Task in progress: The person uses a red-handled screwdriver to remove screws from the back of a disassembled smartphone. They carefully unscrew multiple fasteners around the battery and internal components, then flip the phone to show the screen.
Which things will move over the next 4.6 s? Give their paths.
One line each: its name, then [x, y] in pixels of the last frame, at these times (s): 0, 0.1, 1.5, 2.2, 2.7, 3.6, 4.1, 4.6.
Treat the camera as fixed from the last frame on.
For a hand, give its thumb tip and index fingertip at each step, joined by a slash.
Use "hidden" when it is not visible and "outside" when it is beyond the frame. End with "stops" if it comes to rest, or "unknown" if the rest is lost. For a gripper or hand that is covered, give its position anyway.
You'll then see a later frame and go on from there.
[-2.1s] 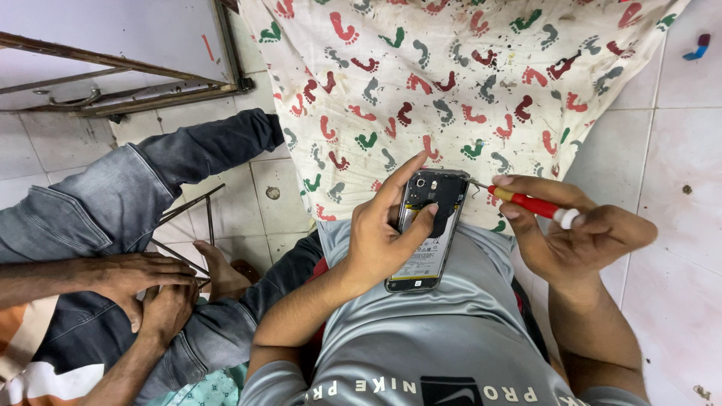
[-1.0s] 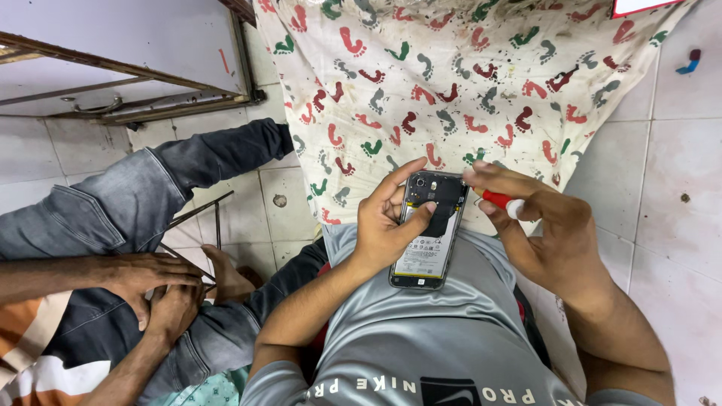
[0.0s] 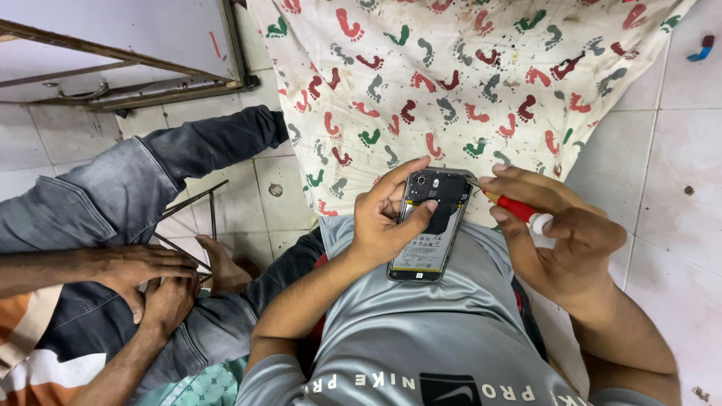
red-handled screwdriver: [511, 205] [524, 208] [511, 216] [508, 234] [500, 232] [496, 203] [497, 204] [506, 192]
left hand: [430, 206]/[424, 160] [433, 208]/[430, 170] [425, 212]/[422, 204] [420, 206]/[427, 200] [423, 200]/[429, 194] [429, 209]/[415, 148] [431, 209]/[417, 151] [430, 208]/[416, 157]
right hand: [495, 211]/[564, 216] [498, 201]/[580, 210] [499, 220]/[573, 219] [488, 234]/[498, 216] [477, 231]/[491, 213] [484, 206]/[551, 200] [485, 210]/[555, 220] [508, 195]/[569, 198]

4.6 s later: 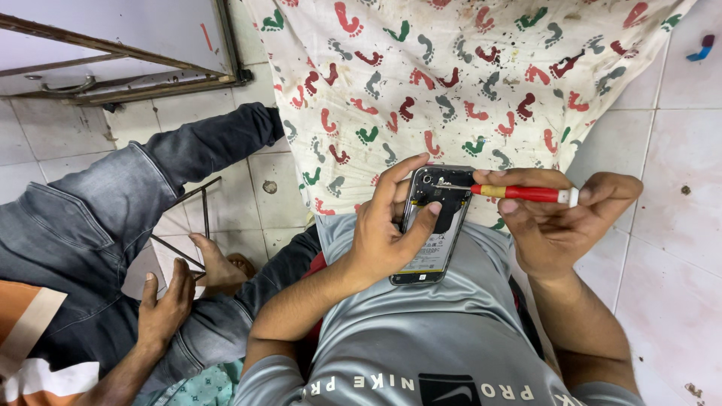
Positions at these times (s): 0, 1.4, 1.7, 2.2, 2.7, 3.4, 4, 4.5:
opened black smartphone: [431, 224] [431, 225] [432, 226] [436, 227] [436, 229] [438, 231] [444, 236] [433, 195]
red-handled screwdriver: [511, 193] [508, 203] [496, 215] [500, 218] [501, 223] [495, 226] [535, 192] [529, 181]
left hand: [433, 208]/[419, 156] [434, 210]/[421, 157] [436, 209]/[424, 156] [436, 211]/[428, 164] [437, 211]/[431, 166] [437, 215]/[434, 169] [444, 232]/[433, 171] [392, 183]/[385, 151]
right hand: [513, 196]/[576, 199] [501, 206]/[565, 213] [488, 212]/[550, 220] [468, 219]/[518, 202] [467, 226]/[518, 215] [469, 229]/[484, 213] [516, 183]/[596, 150] [527, 178]/[569, 143]

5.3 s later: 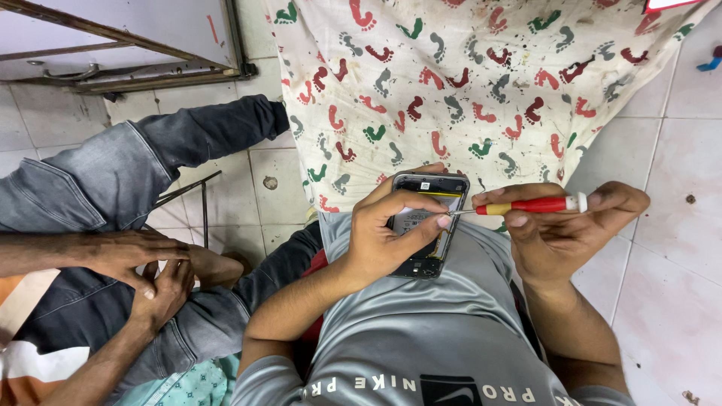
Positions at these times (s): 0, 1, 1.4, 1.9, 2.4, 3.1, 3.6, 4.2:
red-handled screwdriver: [520, 206] [529, 227] [521, 217] [502, 213] [512, 218] [527, 225] [525, 227] [502, 215]
left hand: [444, 222]/[443, 207] [434, 224]/[430, 212] [439, 216]/[433, 201] [435, 207]/[421, 153] [434, 202]/[429, 167] [436, 213]/[435, 202] [440, 214]/[437, 196] [436, 208]/[422, 153]
right hand: [513, 208]/[580, 204] [521, 226]/[596, 224] [510, 219]/[584, 218] [477, 218]/[526, 197] [493, 222]/[560, 221] [518, 226]/[560, 228] [509, 226]/[558, 213] [476, 220]/[487, 201]

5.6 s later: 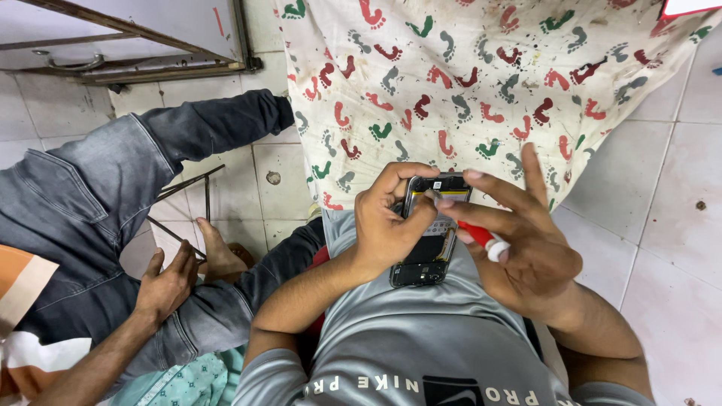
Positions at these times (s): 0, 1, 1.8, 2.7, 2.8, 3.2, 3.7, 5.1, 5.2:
red-handled screwdriver: [472, 229] [465, 226] [518, 196] [513, 215] [516, 205] [505, 194] [486, 198] [473, 211] [473, 213]
left hand: [426, 198]/[429, 172] [422, 196]/[426, 169] [440, 196]/[435, 184] [432, 195]/[429, 189] [436, 193]/[432, 186] [440, 195]/[428, 147] [435, 196]/[430, 156] [429, 191]/[434, 169] [428, 191]/[431, 170]
right hand: [452, 232]/[475, 230] [448, 227]/[454, 217] [508, 195]/[584, 183] [511, 207]/[557, 204] [510, 203]/[580, 204] [492, 193]/[566, 198] [465, 199]/[533, 194] [443, 210]/[483, 206] [447, 212]/[495, 211]

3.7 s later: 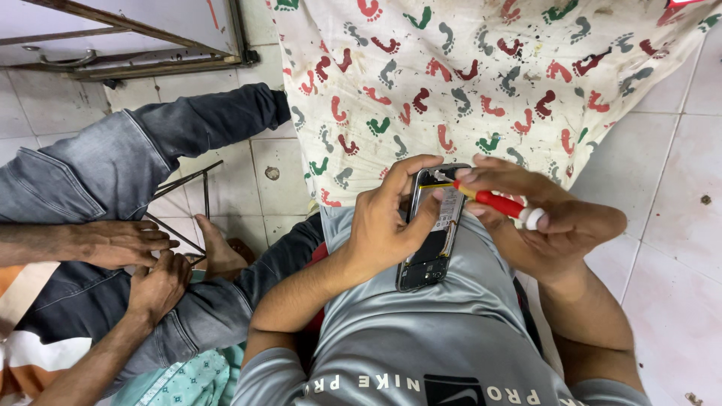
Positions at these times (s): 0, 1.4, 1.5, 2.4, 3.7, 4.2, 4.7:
red-handled screwdriver: [492, 200] [478, 213] [478, 215] [519, 204] [480, 203] [604, 185] [535, 231]
left hand: [438, 196]/[434, 154] [432, 190]/[438, 167] [431, 189]/[434, 168] [437, 203]/[439, 193] [443, 214]/[446, 210] [437, 207]/[440, 204] [437, 207]/[441, 204]
right hand: [470, 199]/[541, 197] [447, 210]/[489, 208] [451, 213]/[502, 214] [516, 203]/[572, 201] [450, 228]/[465, 207] [557, 194]/[561, 187] [526, 221]/[599, 223]

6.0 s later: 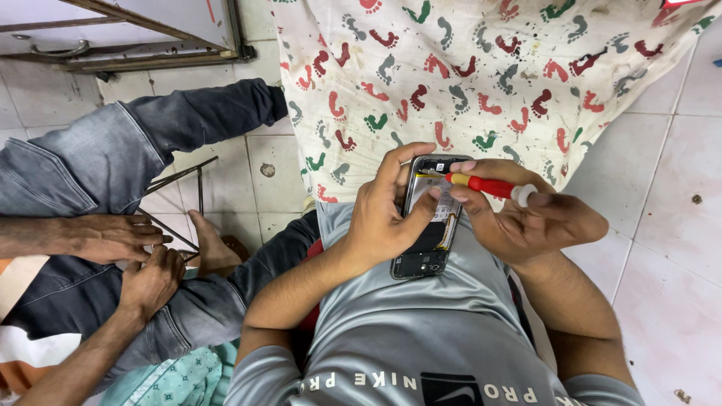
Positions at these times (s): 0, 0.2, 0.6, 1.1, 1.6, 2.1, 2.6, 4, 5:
red-handled screwdriver: [481, 185] [468, 189] [465, 198] [466, 208] [463, 215] [473, 216] [517, 189] [523, 211] [497, 193]
left hand: [433, 192]/[425, 143] [427, 182]/[424, 144] [421, 182]/[422, 152] [417, 183]/[421, 155] [421, 185]/[424, 156] [423, 188]/[425, 160] [440, 198]/[439, 178] [434, 196]/[433, 187] [439, 187]/[430, 149]
right hand: [453, 187]/[536, 187] [448, 194]/[509, 190] [435, 200]/[512, 192] [434, 207]/[477, 192] [429, 210]/[496, 211] [438, 218]/[468, 193] [509, 197]/[587, 187] [519, 208]/[544, 216] [490, 190]/[555, 197]

